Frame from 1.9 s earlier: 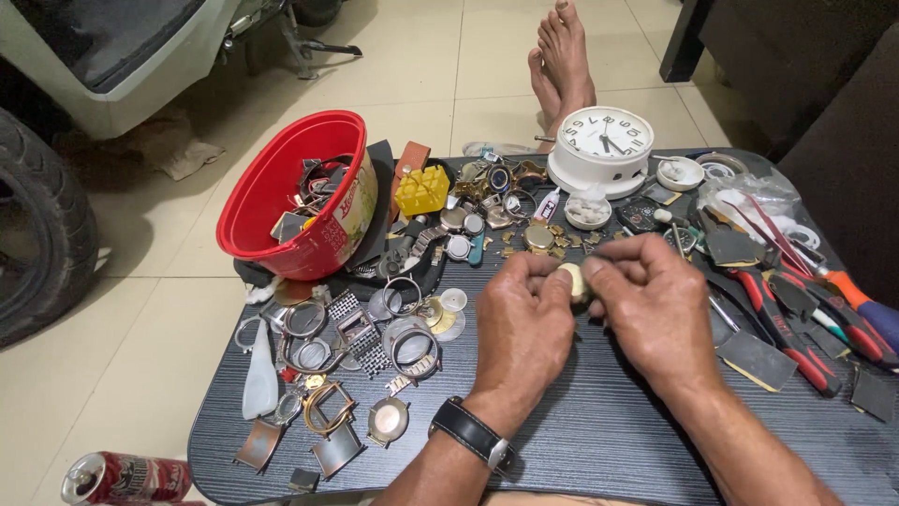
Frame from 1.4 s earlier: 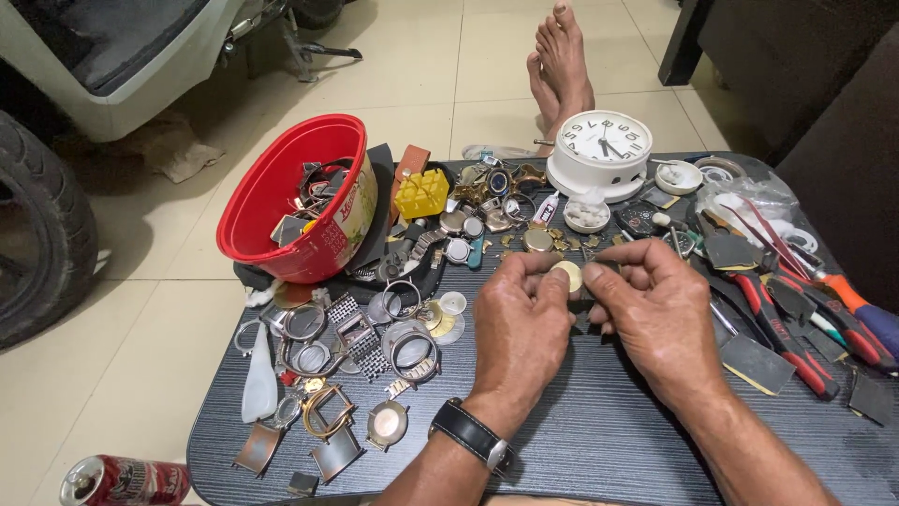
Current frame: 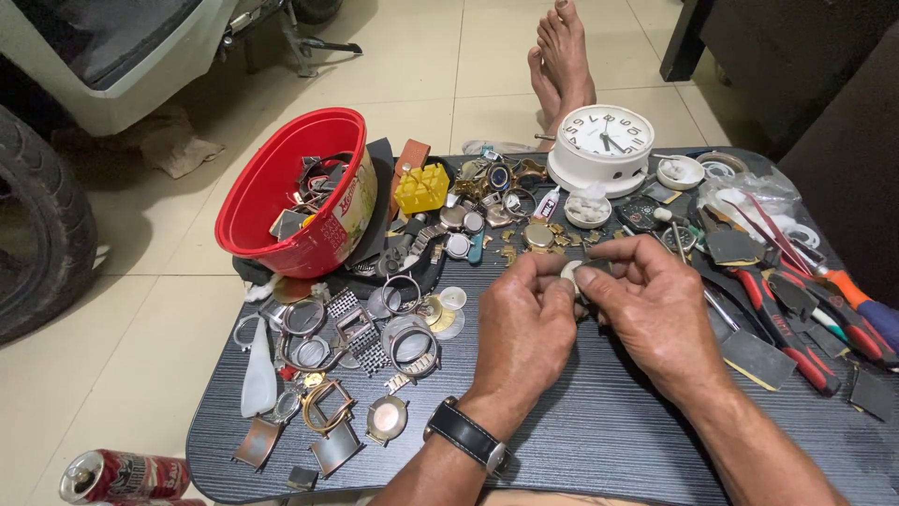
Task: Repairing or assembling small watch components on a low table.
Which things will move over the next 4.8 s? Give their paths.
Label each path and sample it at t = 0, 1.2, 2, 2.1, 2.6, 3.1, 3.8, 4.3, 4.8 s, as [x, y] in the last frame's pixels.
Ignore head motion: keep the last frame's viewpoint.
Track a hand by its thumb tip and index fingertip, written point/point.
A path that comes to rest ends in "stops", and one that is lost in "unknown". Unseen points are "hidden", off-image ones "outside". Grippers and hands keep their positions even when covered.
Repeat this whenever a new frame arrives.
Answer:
left hand: [560, 287]/[568, 265] [551, 292]/[545, 249] [550, 293]/[558, 255] [546, 291]/[553, 255] [557, 286]/[558, 256] [558, 285]/[559, 256] [557, 283]/[557, 257] [554, 283]/[559, 257] [563, 284]/[572, 270]

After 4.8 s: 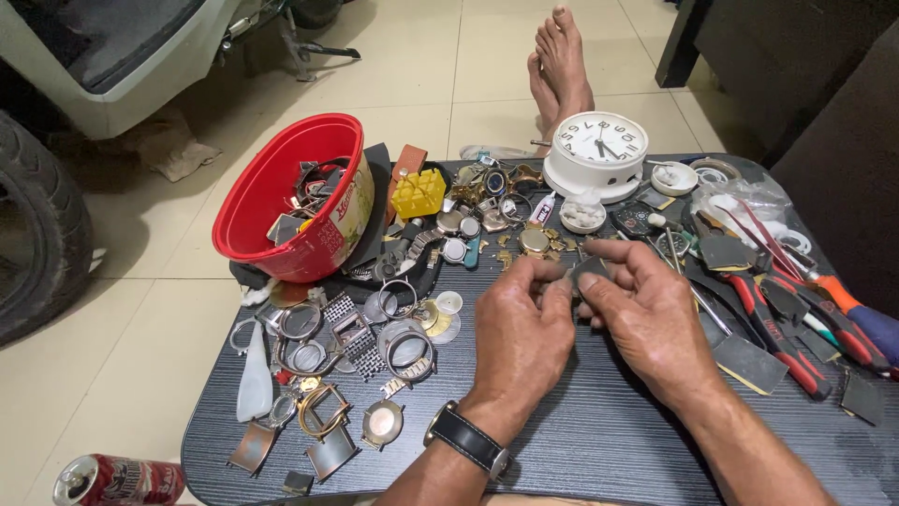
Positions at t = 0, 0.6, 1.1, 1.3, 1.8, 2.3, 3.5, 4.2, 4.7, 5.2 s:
round pale gold watch dial: [571, 284] [570, 278] [569, 277] [569, 282] [571, 280] [570, 281] [463, 278] [459, 282] stops
small dark sandpaper piece: [589, 271] [587, 271] [587, 272] [591, 267] [585, 302] [584, 296] [665, 278] [679, 252] stops
round gold watch case: [534, 240] [534, 240] [534, 240] [534, 240] [534, 240] [534, 240] [534, 240] [537, 239] [538, 235] [570, 272]
left hand: [558, 288]/[567, 275] [560, 287]/[566, 277] [549, 285]/[562, 270] [556, 293]/[570, 282] [551, 286]/[566, 279] [557, 285]/[569, 271] [449, 273]/[461, 265] [549, 254]/[524, 230] [537, 248]/[532, 217] [563, 284]/[578, 264]
right hand: [587, 280]/[592, 244] [587, 274]/[595, 253] [574, 279]/[591, 250] [587, 272]/[605, 250] [579, 279]/[599, 247] [590, 267]/[613, 249] [670, 242]/[677, 235] [568, 295]/[565, 285] [575, 290]/[576, 278] [584, 270]/[583, 251]

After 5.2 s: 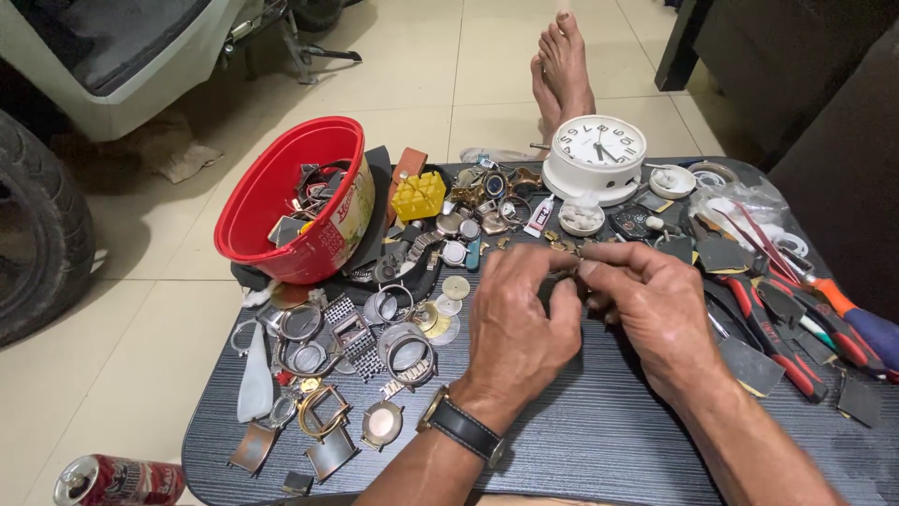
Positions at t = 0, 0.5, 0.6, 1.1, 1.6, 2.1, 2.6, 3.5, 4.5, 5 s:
round gold watch case: [567, 274] [572, 278] [567, 281] [515, 274] [532, 274] [523, 268] [504, 269] [505, 268] [480, 269] [478, 269]
bunch of small gold bracelet links: [563, 242] [563, 242] [563, 242] [563, 242] [563, 242] [563, 242] [520, 257] [521, 261] hidden hidden
left hand: [561, 286]/[576, 266] [572, 288]/[585, 264] [580, 289]/[584, 275] [544, 260]/[544, 269] [525, 252]/[526, 261] [513, 250]/[517, 253] [488, 250]/[497, 253] [490, 250]/[499, 253] [460, 246]/[473, 250] [457, 248]/[470, 252]
right hand: [582, 272]/[582, 253] [592, 286]/[579, 265] [598, 282]/[586, 260] [616, 279]/[620, 275] [578, 290]/[603, 294] [578, 276]/[593, 238] [546, 280]/[551, 248] [567, 224]/[575, 215] [509, 262]/[506, 246] [509, 272]/[513, 256]

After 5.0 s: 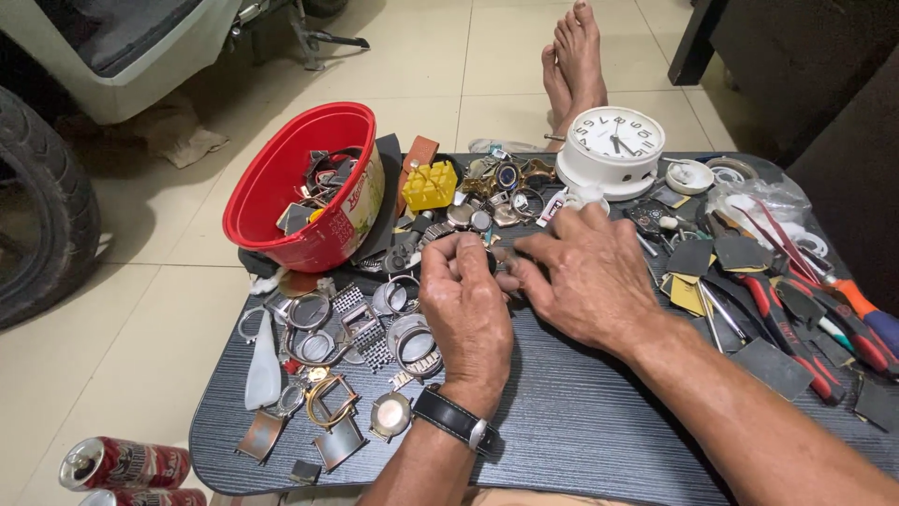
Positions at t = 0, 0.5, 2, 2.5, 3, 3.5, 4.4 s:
round gold watch case: [489, 261] [491, 261] [474, 260] [469, 261] [488, 250] [494, 256] [505, 257]
bunch of small gold bracelet links: hidden [539, 264] [531, 270] [547, 270] [569, 270] stops
left hand: [467, 240]/[480, 244] [477, 241]/[480, 242] [451, 239]/[465, 240] [439, 237]/[462, 246] [484, 245]/[486, 231] [480, 250]/[467, 217] [493, 253]/[488, 221]
right hand: [519, 266]/[523, 250] [557, 278]/[574, 238] [535, 303]/[558, 259] [510, 316]/[510, 277] [635, 301]/[629, 292] [575, 321]/[568, 312] [529, 307]/[525, 308]

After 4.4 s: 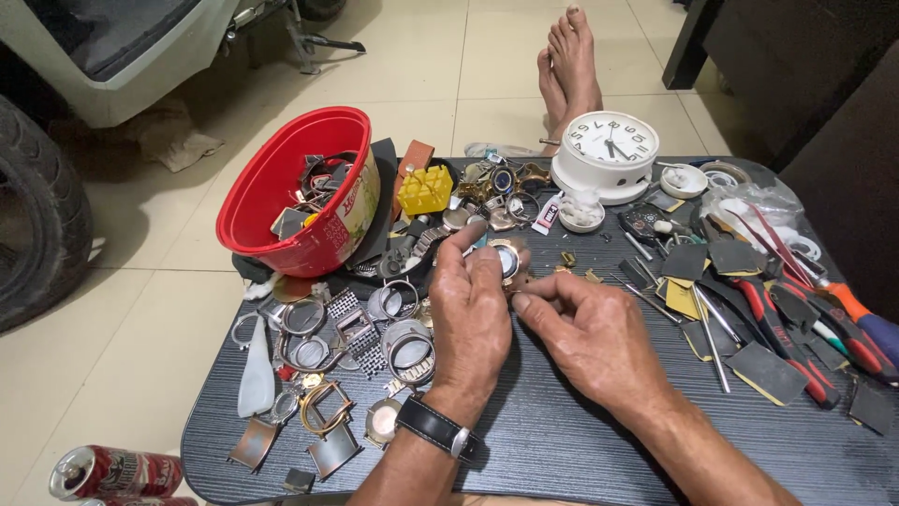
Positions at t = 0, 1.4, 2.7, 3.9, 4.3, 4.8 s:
round gold watch case: [500, 260] [542, 289] [545, 292] [532, 285] [560, 291] [559, 291]
single gold bracelet link: hidden [549, 275] [552, 282] [549, 306] [571, 282] [577, 283]
left hand: [489, 256]/[484, 224] [532, 273]/[546, 279] [534, 274]/[544, 287] [525, 275]/[529, 276] [547, 281]/[552, 278] [561, 290]/[564, 290]
right hand: [524, 309]/[520, 310] [557, 277]/[570, 254] [561, 280]/[586, 256] [562, 321]/[563, 309] [586, 279]/[599, 263] [580, 284]/[585, 264]

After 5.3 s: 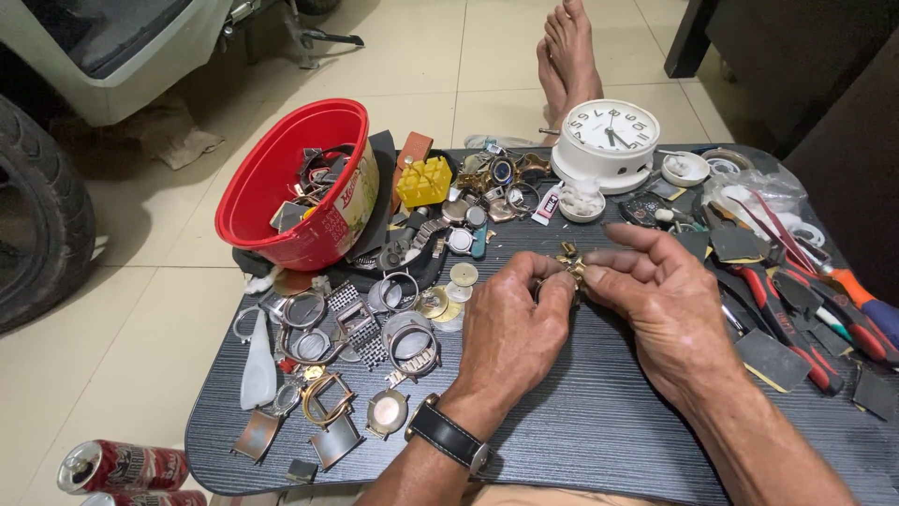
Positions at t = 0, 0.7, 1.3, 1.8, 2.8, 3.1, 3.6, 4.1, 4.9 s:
right hand: [598, 277]/[610, 233] [592, 284]/[602, 240] [583, 292]/[588, 242] [587, 289]/[591, 254] [590, 287]/[598, 257] [585, 286]/[596, 257] [582, 290]/[576, 253] [582, 282]/[569, 272] [583, 284]/[583, 255]

